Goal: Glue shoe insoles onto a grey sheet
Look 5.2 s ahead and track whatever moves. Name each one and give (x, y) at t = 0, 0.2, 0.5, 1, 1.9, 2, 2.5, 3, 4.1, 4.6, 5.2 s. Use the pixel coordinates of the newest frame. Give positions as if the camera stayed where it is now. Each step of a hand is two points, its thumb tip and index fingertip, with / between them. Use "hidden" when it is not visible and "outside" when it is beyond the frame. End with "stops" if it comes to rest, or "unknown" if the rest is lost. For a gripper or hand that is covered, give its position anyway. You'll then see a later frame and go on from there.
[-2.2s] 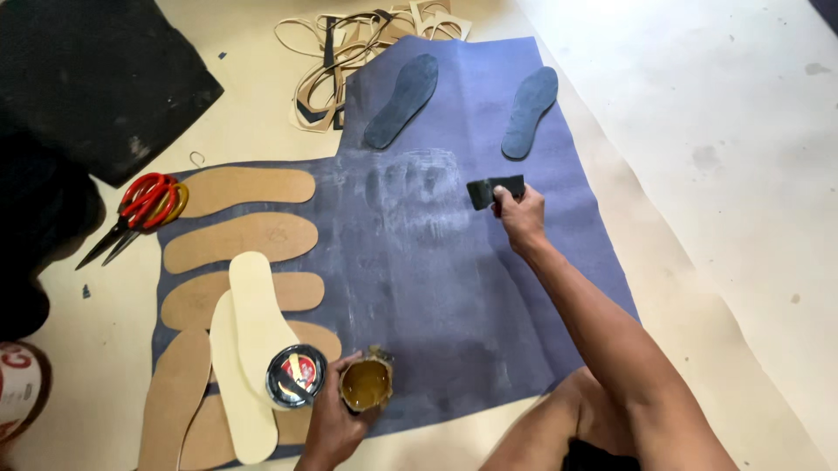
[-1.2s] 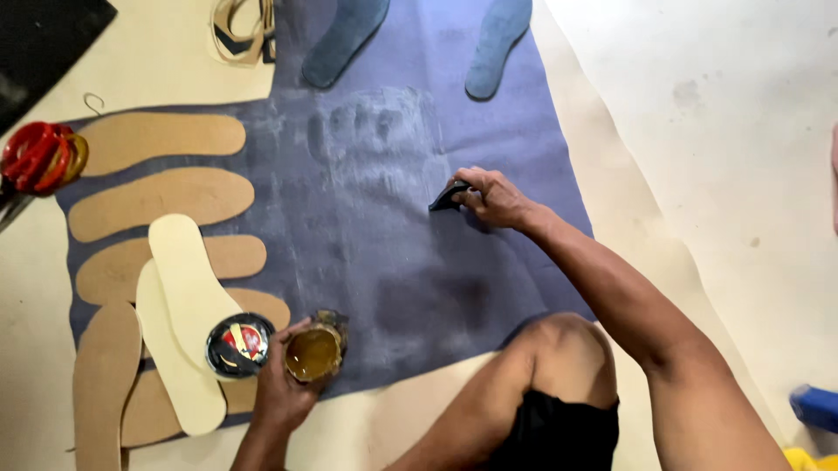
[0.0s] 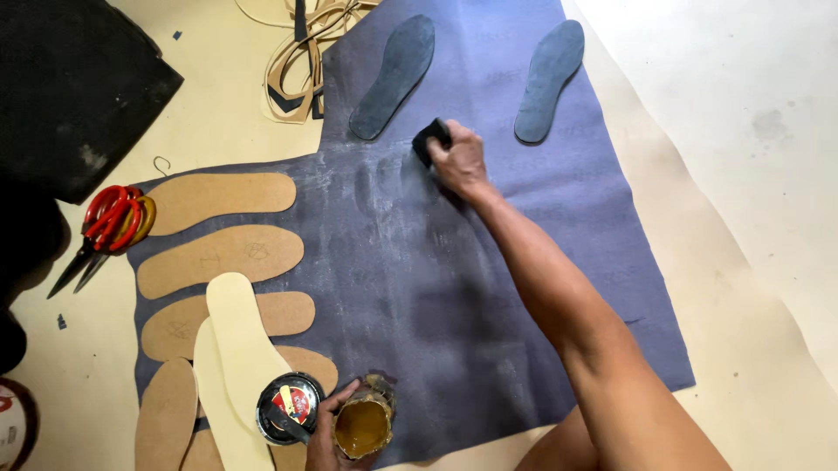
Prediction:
black glue spreader: (431, 139) (490, 122) (483, 170) (487, 173) (360, 444) (354, 441) (358, 459) (534, 321) (550, 429) (549, 389) (504, 426)
left hand: (391, 441)/(351, 385) (388, 443)/(349, 386) (387, 443)/(350, 389) (389, 444)/(352, 390) (384, 460)/(345, 408) (383, 458)/(345, 408) (385, 457)/(348, 409) (392, 450)/(352, 398) (394, 450)/(351, 401) stops
right hand: (438, 139)/(438, 136) (492, 116)/(498, 121) (491, 178)/(486, 173) (493, 180)/(494, 176) (364, 449)/(364, 438) (360, 445)/(357, 437) (369, 467)/(360, 459) (534, 322)/(537, 322) (554, 432)/(545, 426) (550, 399)/(552, 388) (511, 432)/(521, 420)

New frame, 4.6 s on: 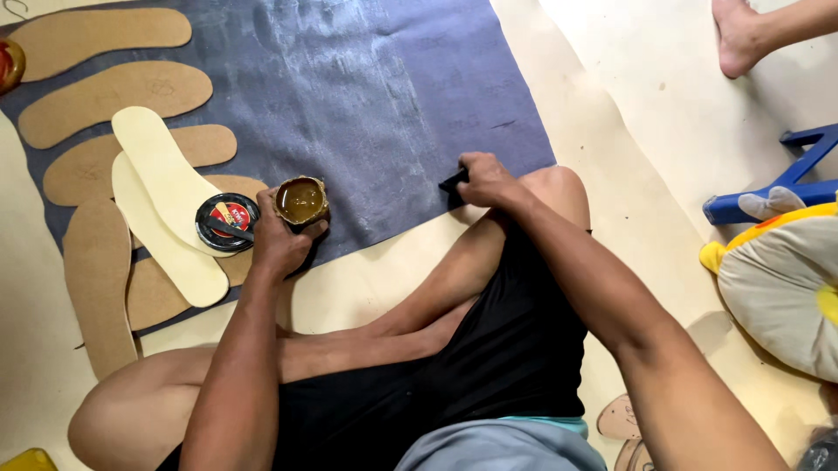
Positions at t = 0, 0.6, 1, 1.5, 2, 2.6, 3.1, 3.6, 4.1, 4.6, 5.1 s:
black glue spreader: (454, 181) (422, 209) (446, 196) (454, 189) (456, 185) (463, 148) (407, 137) (397, 37) (394, 28) (405, 94) (387, 120)
right hand: (456, 187)/(457, 181) (428, 210)/(435, 203) (455, 193)/(459, 187) (465, 179)/(461, 173) (470, 180)/(471, 185) (464, 159)/(466, 158) (416, 133)/(418, 131) (391, 42)/(399, 53) (391, 39)/(390, 31) (420, 87)/(413, 89) (397, 115)/(403, 113)

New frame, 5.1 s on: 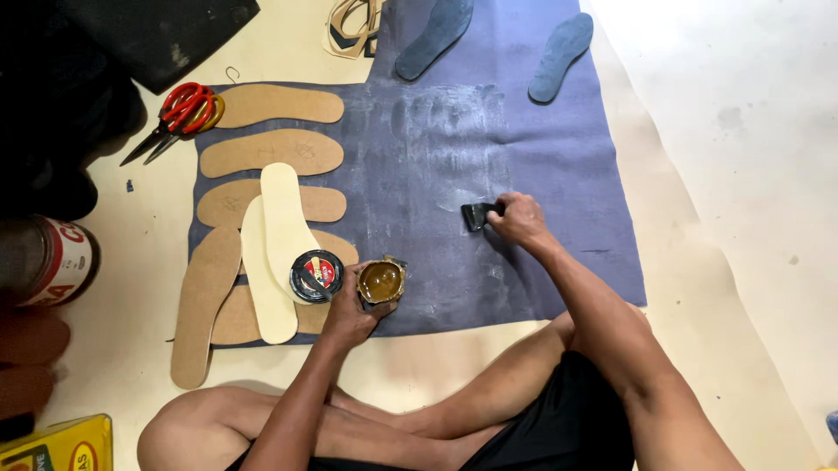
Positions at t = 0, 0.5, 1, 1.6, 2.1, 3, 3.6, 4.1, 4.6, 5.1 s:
black glue spreader: (481, 213) (470, 239) (475, 244) (462, 248) (487, 239) (111, 319) (133, 339) stops
small open glue can: (381, 281) (383, 280) (384, 281) (380, 271) (361, 258) (71, 344) (120, 361) stops
round black and red tin lid: (317, 275) (317, 275) (317, 275) (317, 275) (317, 275) (317, 275) (317, 275) (323, 272) (275, 254) outside
left hand: (396, 304)/(371, 261) (395, 307)/(371, 266) (392, 311)/(370, 271) (395, 301)/(368, 265) (386, 290)/(352, 256) (109, 344)/(43, 353) (150, 379)/(112, 385) (316, 314)/(304, 253) (304, 272)/(256, 237) (48, 373)/outside
right hand: (492, 213)/(497, 212) (483, 237)/(488, 234) (477, 253)/(484, 249) (467, 259)/(470, 255) (486, 255)/(490, 236) (473, 317)/(474, 291) (461, 326)/(457, 303) (451, 324)/(446, 305) (451, 315)/(447, 302) (451, 330)/(446, 316)

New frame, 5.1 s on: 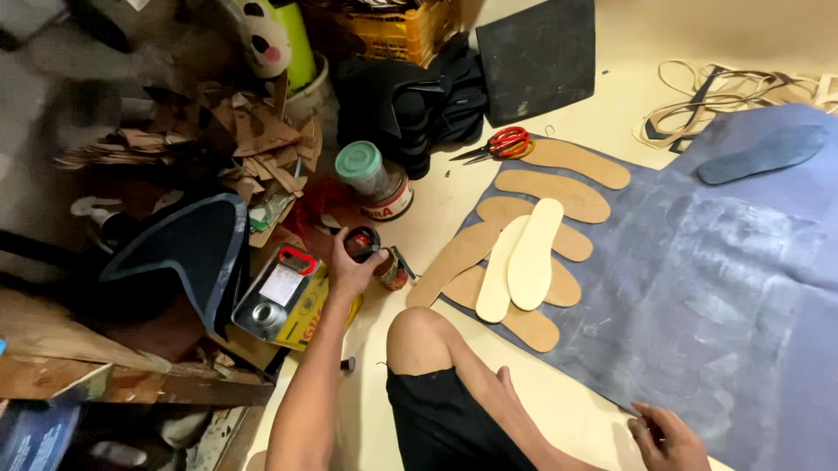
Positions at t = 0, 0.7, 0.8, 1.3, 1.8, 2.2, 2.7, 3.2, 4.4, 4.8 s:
round black and red tin lid: (361, 243) (389, 260) stops
tan and cream insole: (453, 260) (453, 260) (453, 260) (481, 247) (487, 253) (487, 244) stops
cream and tan insole: (534, 254) (534, 254) (534, 254) (534, 254) (534, 254) (534, 254) (541, 254) (538, 238) (598, 270) (664, 308)
cream insole: (498, 271) (498, 271) (498, 271) (498, 271) (498, 271) (498, 271) (498, 271) (498, 271) (503, 220) (507, 225)
left hand: (384, 252)/(346, 231) (409, 277)/(365, 236) (415, 267)/(384, 232) (477, 274)/(462, 243) (485, 239)/(493, 242) (483, 229)/(489, 232) (544, 293)/(519, 257) (532, 277)/(516, 249) (499, 251)/(479, 239) (507, 283)/(475, 244)
right hand: (633, 424)/(634, 407) (632, 427)/(627, 409) (634, 427)/(628, 411) (649, 411)/(645, 406) (630, 411)/(627, 400) (627, 417)/(620, 410) (628, 418)/(624, 406) (626, 415)/(622, 404) (645, 306)/(633, 306) (705, 370)/(724, 365)

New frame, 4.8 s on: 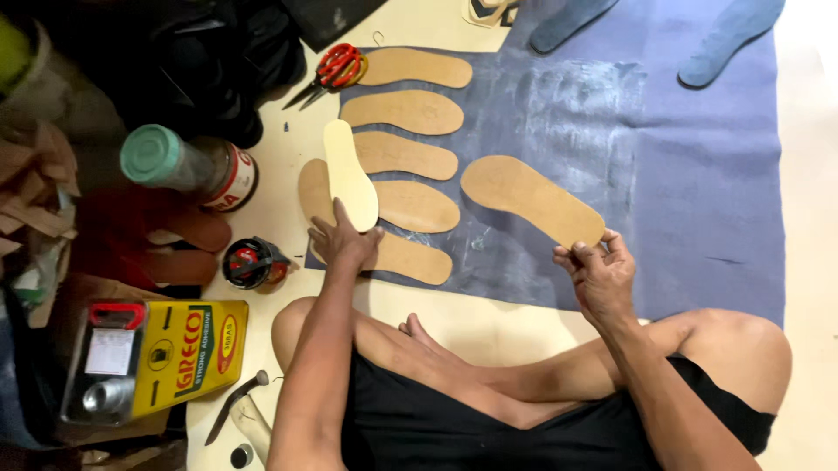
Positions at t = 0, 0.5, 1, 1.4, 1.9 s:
tan and cream insole: (317, 196) (319, 200) (309, 168) (520, 280) (529, 261)
cream and tan insole: (532, 199) (439, 166) (413, 173) stops
left hand: (383, 230)/(335, 201) (368, 244)/(308, 215) (325, 242)/(304, 193) (480, 291)/(498, 243) (461, 253)/(459, 227)
right hand: (576, 245)/(591, 234) (465, 226)/(473, 215) (507, 264)/(513, 230) (555, 323)/(569, 275) (544, 311)/(564, 274)

